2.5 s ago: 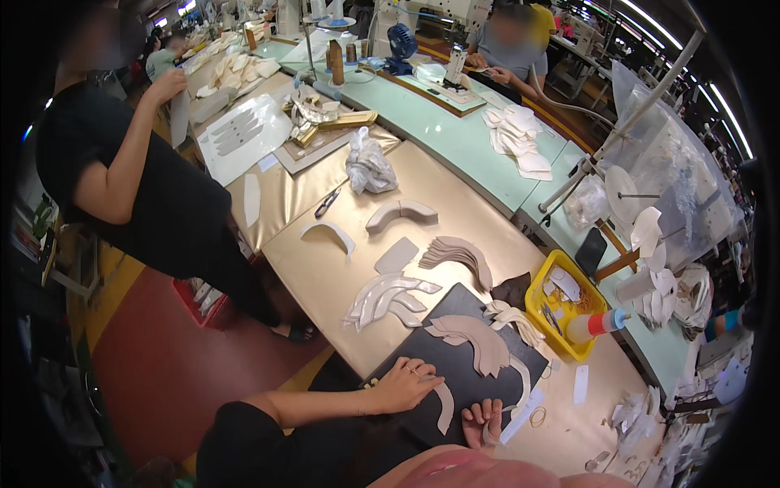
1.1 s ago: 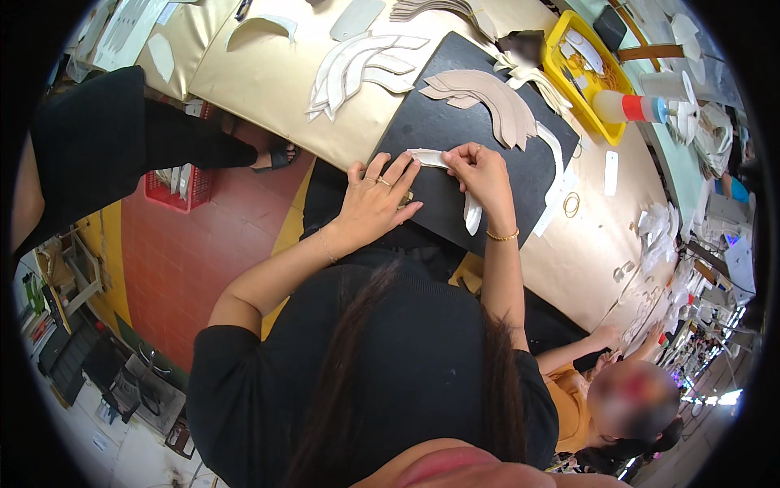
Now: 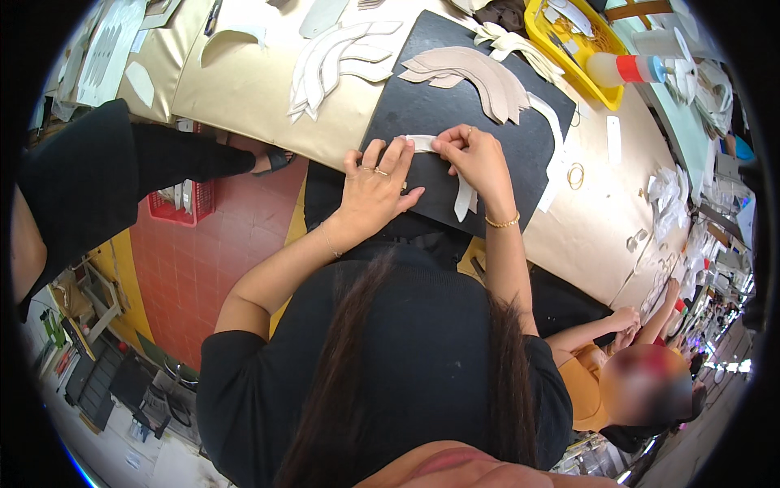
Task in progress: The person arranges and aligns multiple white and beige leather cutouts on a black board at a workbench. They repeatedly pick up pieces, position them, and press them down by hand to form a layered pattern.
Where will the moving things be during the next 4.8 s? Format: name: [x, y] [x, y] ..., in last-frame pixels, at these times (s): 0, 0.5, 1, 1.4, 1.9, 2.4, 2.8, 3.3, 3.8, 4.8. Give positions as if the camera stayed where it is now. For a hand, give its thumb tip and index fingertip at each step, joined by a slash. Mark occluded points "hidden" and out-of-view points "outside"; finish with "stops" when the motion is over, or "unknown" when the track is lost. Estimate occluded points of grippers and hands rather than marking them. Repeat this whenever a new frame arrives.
beige curved leather piece: [424, 149] [439, 153] [440, 153] hidden hidden hidden hidden [452, 160] hidden hidden
white curved strip: [427, 143] [442, 147] [445, 151] [451, 153] [450, 155] [450, 157] [452, 154] [453, 156] hidden hidden
white curved strip: [556, 126] [556, 126] [556, 126] [556, 126] [556, 126] [556, 126] [556, 126] [550, 117] [561, 122] [548, 180]
left hand: [416, 190]/[411, 145] [422, 187]/[420, 144] [432, 185]/[443, 148] [442, 190]/[454, 159] [447, 199]/[466, 172] [450, 216]/[477, 189] [441, 233]/[486, 194] [425, 155]/[419, 142] [391, 65]/[385, 42] [435, 69]/[438, 60]
right hand: [435, 144]/[441, 144] [463, 162]/[469, 163] [461, 160]/[467, 160] [467, 183]/[475, 180] [471, 188]/[477, 188] [471, 205]/[485, 194] [501, 192]/[520, 177] [546, 118]/[553, 105] [560, 133]/[565, 127] [551, 155]/[547, 149]

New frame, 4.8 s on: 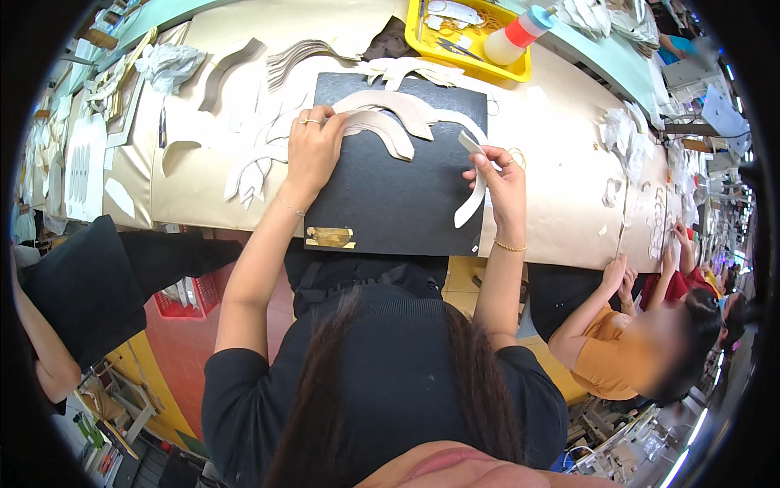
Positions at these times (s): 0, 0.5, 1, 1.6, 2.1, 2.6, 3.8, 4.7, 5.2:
white curved strip: [479, 177] [462, 172] [426, 166] [462, 219] [384, 199] [368, 200] [390, 199] [399, 201] [399, 202]
beige curved leather piece: [380, 123] [400, 201] [391, 209] [410, 225] [377, 195] [367, 207] [390, 205] hidden hidden
left hand: [345, 122]/[345, 113] [364, 191]/[362, 183] [347, 219]/[345, 216] [378, 222]/[378, 217] [355, 241]/[354, 215] [357, 243]/[356, 216] [373, 236]/[373, 199] [401, 245]/[404, 208] [403, 245]/[415, 215]
right hand: [477, 153]/[474, 148] [461, 165]/[462, 167] [428, 154]/[431, 163] [457, 195]/[456, 205] [386, 196]/[393, 199] [377, 193]/[385, 198] [410, 206]/[417, 215] [422, 229]/[428, 237] [423, 230]/[436, 243]

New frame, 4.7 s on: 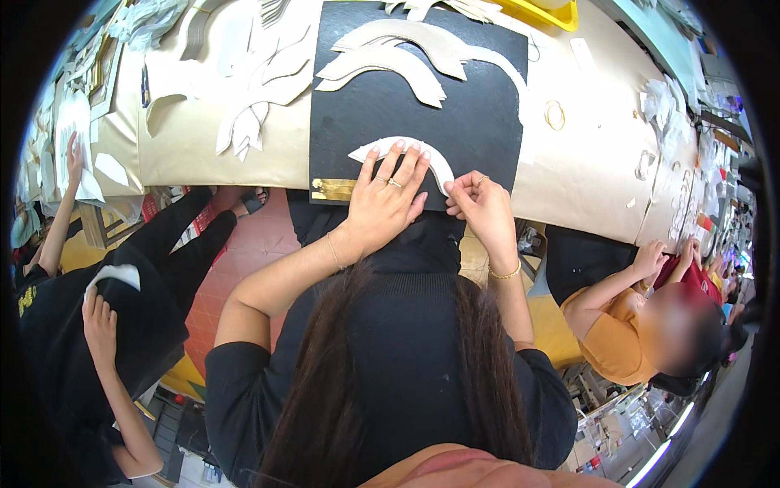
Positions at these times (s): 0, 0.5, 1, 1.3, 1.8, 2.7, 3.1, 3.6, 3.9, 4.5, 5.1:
white curved strip: [420, 149] [420, 149] [423, 148] [405, 145] [414, 146] hidden hidden hidden hidden hidden hidden
beige curved leather piece: hidden hidden [423, 158] [405, 150] [415, 151] hidden hidden hidden hidden hidden hidden
white curved strip: hidden hidden hidden hidden [488, 125] [475, 125] [490, 121] [496, 124] [529, 113] [437, 142] [411, 158]
beige curved leather piece: hidden hidden hidden hidden hidden [391, 61] [392, 54] [382, 56] [454, 143] [406, 142] [403, 141]
left hand: [419, 197]/[425, 156] [422, 197]/[438, 165] [403, 160]/[402, 120] [387, 160]/[382, 138] [384, 160]/[375, 144] [346, 79]/[334, 62] [340, 80]/[327, 66] [355, 93]/[346, 90] [405, 167]/[401, 150] [376, 177]/[376, 165] [380, 152]/[375, 152]
right hand: [445, 181]/[451, 190] [445, 181]/[459, 196] [464, 184]/[483, 188] [417, 147]/[415, 128] [490, 127]/[492, 128] [476, 130]/[478, 131] [491, 128]/[494, 129] [500, 130]/[503, 132] [530, 123]/[531, 124] [443, 137]/[444, 138] [415, 151]/[418, 151]

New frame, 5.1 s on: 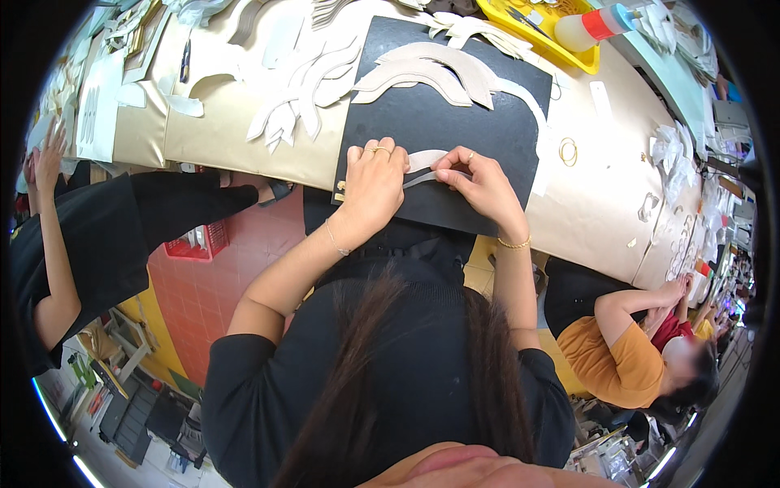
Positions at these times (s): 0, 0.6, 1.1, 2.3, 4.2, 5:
white curved strip: [433, 176] [455, 157] [430, 158] [435, 158] [451, 170] [462, 180]
beige curved leather piece: [428, 159] [428, 158] [430, 164] [435, 164] hidden [462, 185]
left hand: [405, 167]/[400, 165] [390, 229]/[394, 208] [403, 212]/[402, 177] [411, 207]/[407, 167] [451, 216]/[472, 189] [443, 179]/[440, 163]
right hand: [438, 170]/[440, 171] [463, 150]/[458, 150] [441, 150]/[444, 155] [448, 157]/[453, 160] [475, 193]/[484, 209] [529, 117]/[541, 107]

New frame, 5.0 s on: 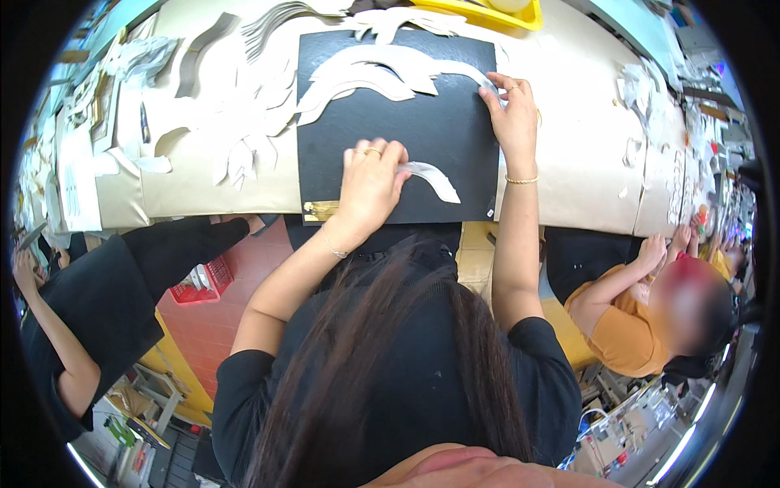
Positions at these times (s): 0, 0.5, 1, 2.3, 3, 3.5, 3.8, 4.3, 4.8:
white curved strip: [484, 81] [477, 76] [520, 117] [356, 159] [354, 161] [382, 155] [385, 155] [386, 156] [396, 157]
beige curved leather piece: hidden hidden [360, 82] [361, 166] [361, 168] [387, 162] [389, 163] hidden hidden
left hand: [407, 176]/[400, 161] [236, 135]/[214, 128] [337, 106]/[335, 104] [358, 206]/[349, 175] [362, 204]/[346, 168] [364, 201]/[353, 168] [371, 196]/[369, 161] [385, 194]/[384, 158] [399, 195]/[399, 160]
right hand: [482, 91]/[492, 78] [482, 83]/[491, 80] [518, 109]/[515, 109] [364, 152]/[370, 150] [364, 152]/[372, 151] [405, 156]/[412, 154] [407, 155]/[413, 158] [406, 156]/[413, 155] [425, 178]/[431, 172]

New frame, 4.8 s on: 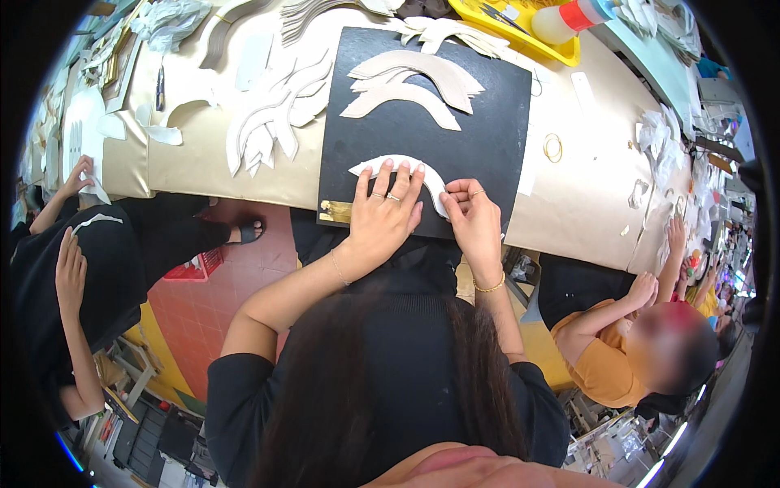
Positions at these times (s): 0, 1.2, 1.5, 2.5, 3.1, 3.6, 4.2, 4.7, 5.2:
bunch of cream adhesive strips: [447, 30] [447, 30] [447, 30] [433, 30] [430, 35] [441, 35] [448, 35] [445, 33] [423, 32]
left hand: [414, 205]/[421, 171] [417, 251]/[452, 211] [413, 191]/[418, 152] [327, 109]/[310, 80] [420, 61]/[426, 52] [429, 61]/[437, 49] [402, 57]/[400, 40] [381, 71]/[372, 54] [399, 73]/[397, 55]
right hand: [444, 193]/[450, 188] [467, 216]/[467, 197] [465, 191]/[465, 169] [463, 35]/[452, 29] [450, 45]/[434, 33] [465, 45]/[459, 38] [631, 137]/[634, 128] [472, 57]/[466, 41] [445, 45]/[433, 37]

